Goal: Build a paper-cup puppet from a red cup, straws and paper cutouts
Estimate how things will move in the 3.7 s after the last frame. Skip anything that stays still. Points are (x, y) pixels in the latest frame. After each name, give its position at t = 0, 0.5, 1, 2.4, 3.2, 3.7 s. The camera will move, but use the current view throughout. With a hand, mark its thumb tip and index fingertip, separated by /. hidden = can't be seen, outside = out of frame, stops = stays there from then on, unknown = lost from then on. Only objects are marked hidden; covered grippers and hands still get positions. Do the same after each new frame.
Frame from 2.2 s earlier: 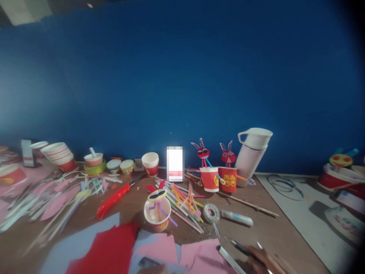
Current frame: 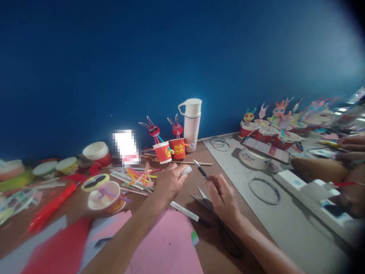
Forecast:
black pen: (204, 173) (193, 178) (185, 194) (167, 255) (183, 195) (182, 200)
black pen cap: (103, 243) (103, 243) (103, 243) (151, 260) (172, 194) (170, 197)
white glue stick: (185, 172) (175, 172) stops
left hand: (187, 175)/(190, 168) (181, 194)/(181, 202) (85, 262)/(91, 258) (139, 264)/(145, 270) outside outside
right hand: (208, 182)/(206, 182) (203, 187)/(198, 193) (192, 201)/(190, 198) (176, 253)/(175, 258) (187, 199)/(186, 192) (143, 244)/(142, 244)

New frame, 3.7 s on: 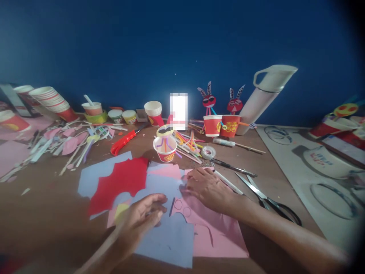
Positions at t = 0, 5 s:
black-handled scissors: (266, 200) (257, 189)
right hand: (191, 188)/(189, 188) (244, 207)/(235, 188)

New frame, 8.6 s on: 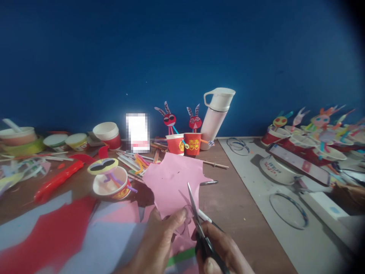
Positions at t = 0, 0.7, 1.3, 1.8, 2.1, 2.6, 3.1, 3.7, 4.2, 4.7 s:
pink paper sheet with drawn circles: (175, 186) (177, 187) (178, 190) (179, 190) (178, 193) (178, 196) (179, 200) (180, 204) stops
black-handled scissors: hidden (201, 232) (202, 233) (202, 233) (201, 235) (201, 237) (201, 240) (201, 247) (203, 246) (203, 239)
left hand: (185, 206)/(179, 205) (186, 209)/(182, 201) (188, 211)/(182, 213) (186, 211)/(181, 219) (184, 213)/(177, 218) (186, 213)/(178, 227) (185, 217)/(179, 226) (183, 225)/(181, 225) (181, 223)/(174, 218) (184, 212)/(174, 214)

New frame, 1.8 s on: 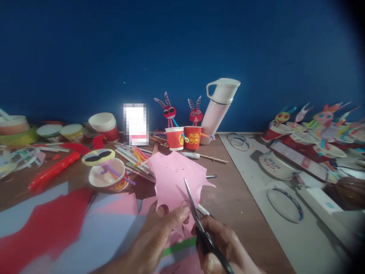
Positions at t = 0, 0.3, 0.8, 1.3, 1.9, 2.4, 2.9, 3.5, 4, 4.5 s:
pink paper sheet with drawn circles: (178, 183) (177, 186) (177, 189) (177, 193) (178, 197) stops
black-handled scissors: (200, 226) (199, 228) (199, 230) (199, 232) (200, 240) (200, 238) (202, 232) (197, 235) stops
left hand: (185, 204)/(179, 211) (182, 206)/(175, 211) (184, 206)/(176, 219) (183, 210)/(177, 219) (181, 217)/(179, 218) (179, 216)/(172, 210) (182, 205)/(172, 207) (182, 205)/(166, 197) (180, 211)/(164, 196) (178, 215)/(166, 196)
right hand: (208, 267)/(194, 241) (207, 272)/(196, 246) (205, 269)/(196, 248) (201, 273)/(196, 250) outside/(196, 258) outside/(196, 250) outside/(199, 249) outside/(200, 257) outside/(197, 255) outside/(196, 259)

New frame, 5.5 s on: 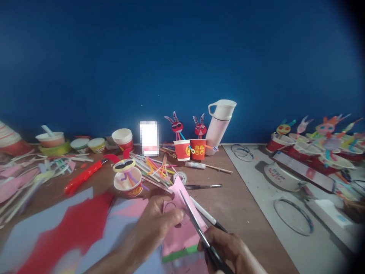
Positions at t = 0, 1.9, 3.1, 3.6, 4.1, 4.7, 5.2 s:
pink paper sheet with drawn circles: (182, 202) (177, 192) (175, 192) (182, 193) (185, 186) (191, 188) (191, 189)
black-handled scissors: (202, 237) (193, 226) (197, 227) (203, 229) (201, 226) (197, 222) (196, 224)
left hand: (183, 206)/(175, 197) (179, 199)/(179, 197) (178, 196)/(176, 206) (178, 196)/(174, 205) (177, 203)/(175, 206) (180, 206)/(178, 206) (180, 208)/(178, 214)
right hand: (209, 272)/(206, 259) (200, 254)/(190, 244) (207, 257)/(192, 246) (206, 264)/(204, 251) (203, 254)/(202, 251) (196, 231)/(196, 245) (198, 235)/(195, 246)

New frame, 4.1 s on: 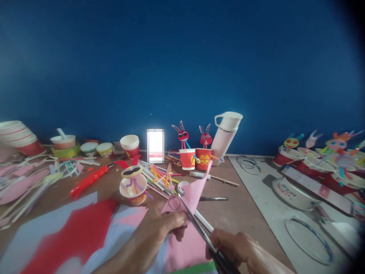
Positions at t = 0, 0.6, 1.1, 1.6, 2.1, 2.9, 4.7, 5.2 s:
pink paper sheet with drawn circles: (192, 196) (199, 200) (198, 201) (200, 202) (200, 201) (203, 203) (205, 213) (204, 215)
left hand: (184, 214)/(182, 217) (187, 217)/(185, 217) (187, 220)/(185, 226) (186, 219)/(183, 219) (187, 218)/(186, 212) (186, 216)/(182, 227) (183, 213)/(176, 225) (183, 214)/(176, 224)
right hand: (213, 273)/(210, 271) (203, 247)/(203, 263) (207, 252)/(202, 264) outside/(202, 264) (217, 273)/(203, 261) outside/(201, 264) unknown

